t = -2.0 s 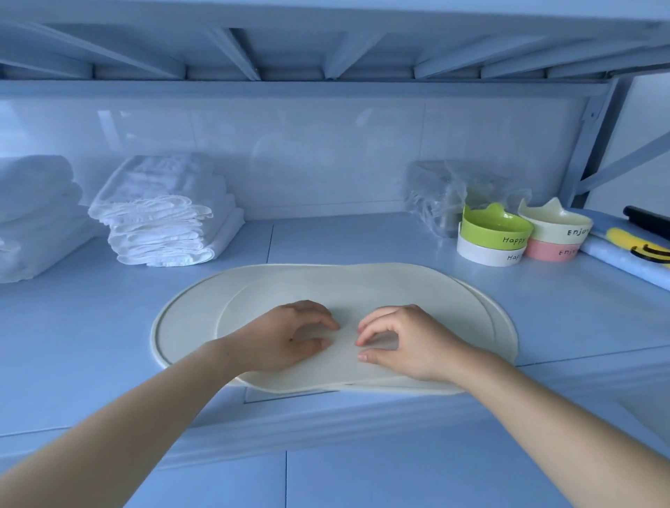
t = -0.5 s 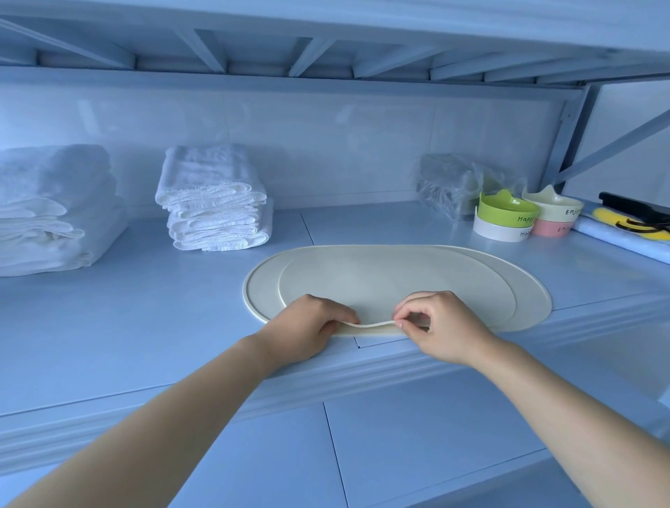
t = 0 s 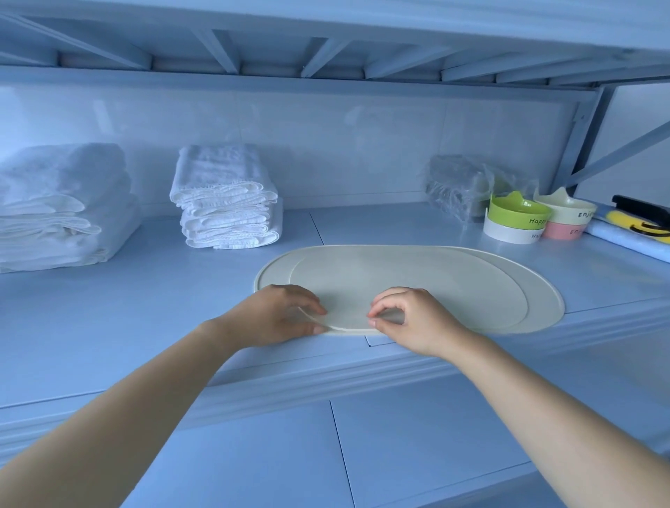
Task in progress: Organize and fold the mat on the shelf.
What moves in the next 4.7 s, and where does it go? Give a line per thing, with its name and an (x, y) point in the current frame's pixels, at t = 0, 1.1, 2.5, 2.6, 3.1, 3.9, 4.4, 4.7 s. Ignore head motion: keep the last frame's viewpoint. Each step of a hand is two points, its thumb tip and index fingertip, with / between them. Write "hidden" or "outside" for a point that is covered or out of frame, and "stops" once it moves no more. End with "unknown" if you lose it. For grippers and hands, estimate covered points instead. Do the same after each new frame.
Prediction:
beige oval silicone mat: (406, 287) (435, 277) (487, 279) (489, 277) (490, 280) (456, 304) (462, 315) (467, 309)
left hand: (321, 333)/(325, 315) (358, 276)/(360, 242) (486, 297)/(473, 278) (490, 295)/(473, 277) (462, 288)/(464, 278) (429, 248)/(424, 233) (431, 244)/(418, 233) (431, 247)/(416, 239)
right hand: (370, 322)/(370, 321) (409, 303)/(404, 290) (551, 310)/(525, 294) (547, 317)/(523, 299) (538, 318)/(519, 302) (470, 265)/(463, 264) (457, 257)/(451, 241) (453, 255)/(449, 237)

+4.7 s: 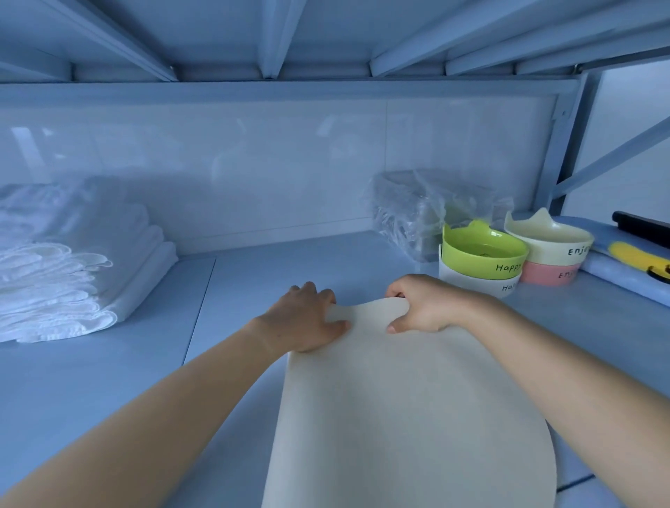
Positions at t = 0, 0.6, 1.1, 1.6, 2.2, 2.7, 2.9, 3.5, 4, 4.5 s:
beige oval silicone mat: (408, 417) (363, 338) (353, 321) (353, 302) (355, 297) (346, 282) (343, 280) (331, 266) (339, 262) (340, 261)
left hand: (349, 319)/(334, 302) (318, 255)/(310, 229) (321, 305)/(331, 299) (363, 351)/(361, 322) (345, 349)/(355, 333) (324, 318)/(344, 311) (323, 316)/(345, 304) (314, 305)/(336, 276) (340, 298)/(341, 283) (324, 288)/(343, 277)
right hand: (385, 328)/(384, 295) (355, 250)/(356, 243) (351, 274)/(350, 242) (366, 339)/(358, 318) (375, 358)/(357, 318) (384, 329)/(383, 322) (398, 308)/(381, 313) (400, 277)/(360, 271) (381, 292)/(366, 287) (401, 288)/(383, 290)

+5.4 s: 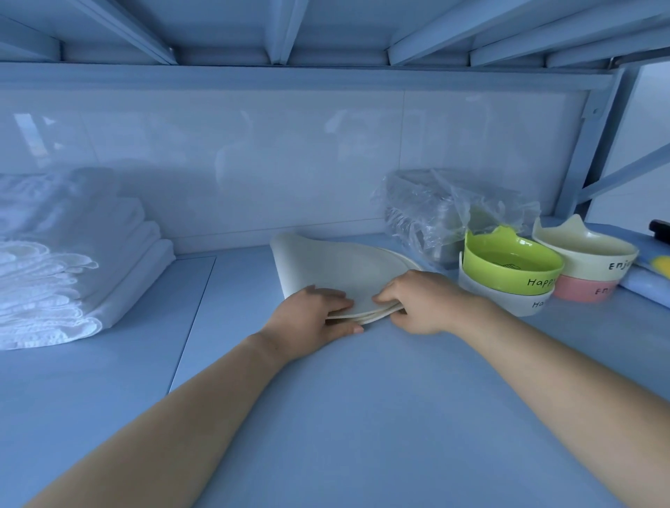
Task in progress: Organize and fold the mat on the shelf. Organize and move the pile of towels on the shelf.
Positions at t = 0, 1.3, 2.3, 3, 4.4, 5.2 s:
beige oval silicone mat: (343, 274) (342, 276) (346, 274) (342, 271) (325, 262) (325, 262)
left hand: (361, 324)/(356, 297) (344, 298)/(350, 297) (342, 316)/(360, 302) (333, 340)/(335, 316) outside outside
right hand: (391, 311)/(376, 302) (382, 296)/(376, 298) (390, 312)/(377, 309) (370, 316)/(377, 308) outside outside

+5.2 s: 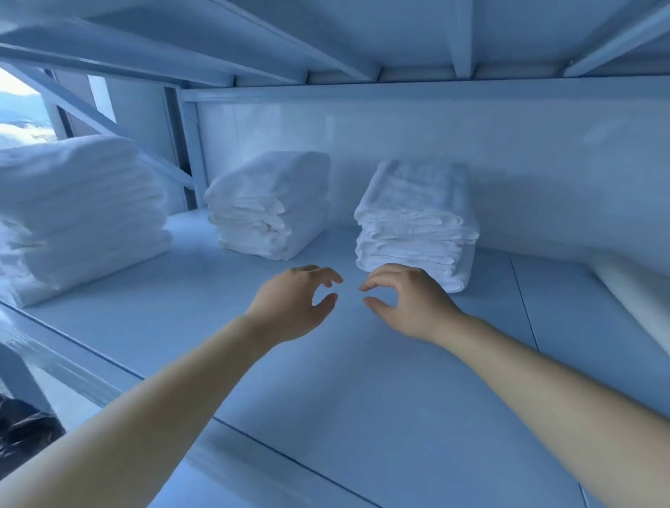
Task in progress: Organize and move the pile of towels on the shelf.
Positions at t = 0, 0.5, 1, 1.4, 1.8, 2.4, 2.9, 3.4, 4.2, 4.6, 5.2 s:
medium stack of thick white towels: (270, 204) (270, 204) (270, 204) (270, 204) (270, 206) (276, 207) (274, 213) (266, 215) (274, 220) (265, 223) (189, 243)
left hand: (334, 291)/(342, 278) (263, 274)/(271, 261) (217, 241)/(226, 218) (229, 249)/(241, 194) (231, 253)/(247, 200) (227, 238)/(255, 198) (209, 245)/(241, 203) (209, 251)/(191, 197) (205, 250)/(196, 196) (187, 256)/(179, 201) (83, 306)/(68, 223)
right hand: (365, 300)/(359, 291) (296, 278)/(293, 269) (264, 249)/(259, 215) (271, 250)/(270, 194) (276, 249)/(268, 197) (279, 243)/(273, 187) (280, 249)/(270, 199) (261, 260)/(258, 199) (274, 254)/(264, 207) (265, 260)/(250, 209) (199, 300)/(179, 233)

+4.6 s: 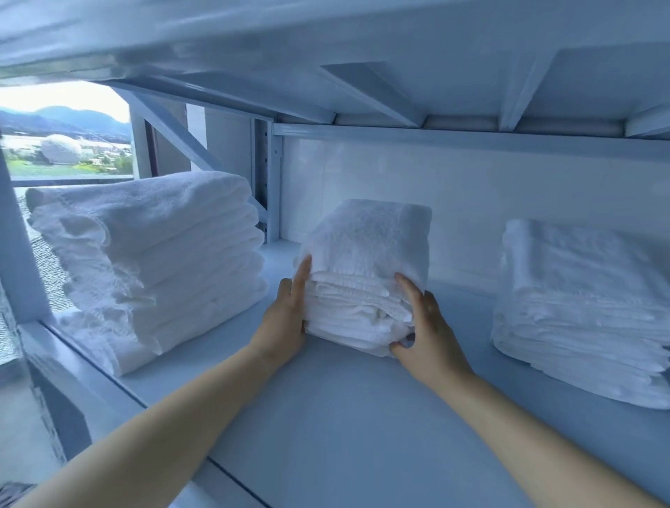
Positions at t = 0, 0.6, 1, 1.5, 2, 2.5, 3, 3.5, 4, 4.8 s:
medium stack of thick white towels: (366, 277) (298, 303) (279, 298) (283, 293) (273, 290) (273, 283) stops
small stack of white towels: (586, 310) (586, 310) (586, 310) (586, 310) (586, 310) (586, 310) (586, 310) (586, 310) (595, 308) (601, 310)
left hand: (297, 318)/(304, 257) (205, 395)/(221, 298) (170, 382)/(178, 285) (238, 395)/(233, 282) (233, 377)/(232, 275) (245, 367)/(274, 279) (442, 343)/(450, 299) (538, 348)/(548, 291) (535, 361)/(595, 293) (563, 378)/(597, 299)
right hand: (398, 337)/(397, 276) (357, 406)/(363, 325) (299, 403)/(290, 322) (287, 390)/(308, 288) (258, 384)/(273, 287) (272, 388)/(294, 290) (441, 368)/(457, 307) (631, 376)/(632, 325) (635, 374)/(622, 303) (633, 395)/(626, 319)

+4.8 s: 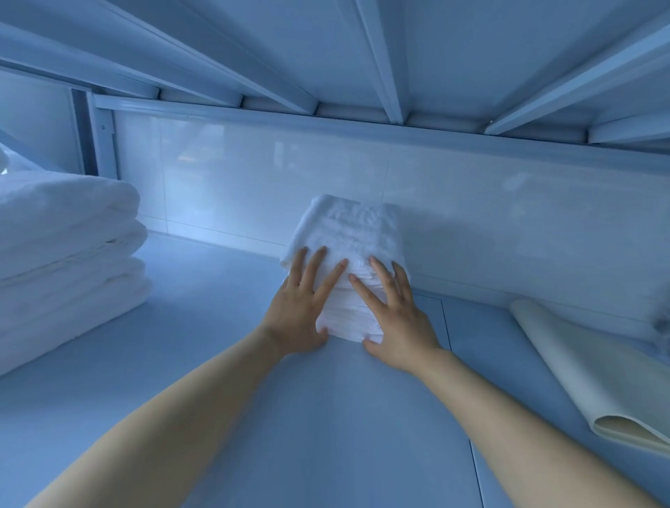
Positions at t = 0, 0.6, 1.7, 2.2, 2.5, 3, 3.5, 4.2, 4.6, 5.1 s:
small stack of white towels: (348, 267) (348, 263) (353, 264) (348, 267) (349, 268) (349, 266) (348, 268) (260, 292) (176, 317) (153, 322)
left hand: (323, 329)/(341, 258) (324, 332)/(346, 250) (307, 316)/(349, 258) (293, 333)/(294, 304) (289, 303)/(280, 286) (302, 298)/(299, 278) (297, 296)/(299, 275) (183, 332)/(188, 316) (88, 369)/(90, 310) (104, 401)/(146, 308)
right hand: (366, 335)/(352, 271) (368, 341)/(359, 271) (382, 322)/(374, 273) (375, 318)/(360, 269) (371, 318)/(359, 276) (370, 320)/(358, 277) (386, 317)/(358, 282) (307, 361)/(270, 319) (236, 402)/(184, 344) (214, 403)/(212, 310)

